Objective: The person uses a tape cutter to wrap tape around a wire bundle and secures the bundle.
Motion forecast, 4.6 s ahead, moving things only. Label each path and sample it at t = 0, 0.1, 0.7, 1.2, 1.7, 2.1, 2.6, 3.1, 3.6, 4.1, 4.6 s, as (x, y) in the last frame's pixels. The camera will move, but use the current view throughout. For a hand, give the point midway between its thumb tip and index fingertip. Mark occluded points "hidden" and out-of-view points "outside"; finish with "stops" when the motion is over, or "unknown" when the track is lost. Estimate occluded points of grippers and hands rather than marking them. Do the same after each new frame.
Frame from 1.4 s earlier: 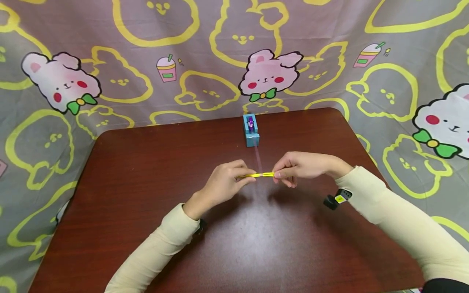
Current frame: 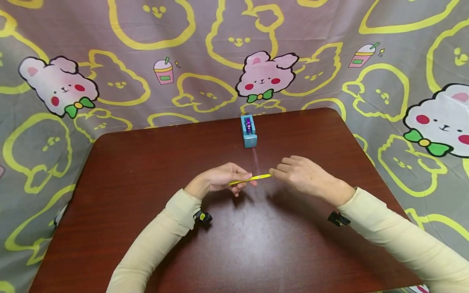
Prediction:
left hand: (253, 181) (253, 181) (250, 178) (249, 178) (249, 180) (251, 178) (247, 162) (252, 171) (251, 174) (249, 175) (246, 175)
right hand: (277, 172) (277, 172) (270, 176) (266, 180) (269, 183) (270, 182) (273, 176) (272, 172) (271, 171) (266, 172) (265, 175)

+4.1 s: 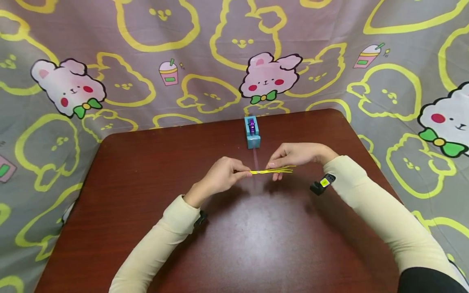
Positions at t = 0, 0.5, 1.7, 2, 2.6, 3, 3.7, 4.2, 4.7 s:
yellow wire bundle: (259, 172) (257, 172) (262, 165) (262, 166) (261, 166) (258, 163) (258, 164) (261, 164) (261, 161)
left hand: (252, 175) (249, 175) (251, 162) (255, 169) (254, 168) (253, 165) (254, 166) (257, 165) (257, 161)
right hand: (269, 172) (268, 176) (273, 170) (275, 168) (270, 169) (265, 155) (269, 168) (272, 171) (273, 166)

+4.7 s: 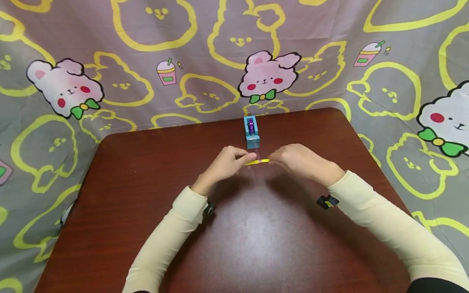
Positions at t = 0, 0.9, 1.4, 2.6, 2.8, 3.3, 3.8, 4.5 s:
left hand: (256, 161) (255, 167) (252, 162) (250, 163) (250, 162) (245, 154) (247, 161) (247, 157)
right hand: (272, 167) (272, 163) (264, 165) (266, 166) (266, 165) (265, 159) stops

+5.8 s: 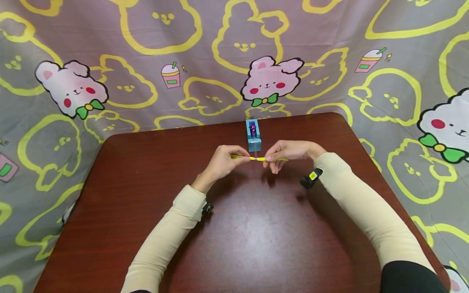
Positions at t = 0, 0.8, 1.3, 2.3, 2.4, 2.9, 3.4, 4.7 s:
right hand: (267, 164) (271, 157) (271, 158) (263, 161) (263, 163) (268, 161) (270, 158) (264, 152)

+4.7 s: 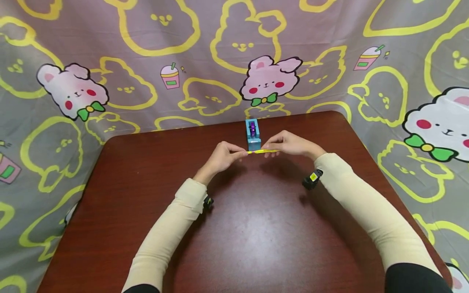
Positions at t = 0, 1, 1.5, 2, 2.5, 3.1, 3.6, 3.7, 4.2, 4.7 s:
left hand: (248, 154) (250, 153) (251, 147) (249, 150) (249, 154) (248, 149) (250, 149) (250, 150) (249, 151) (247, 144)

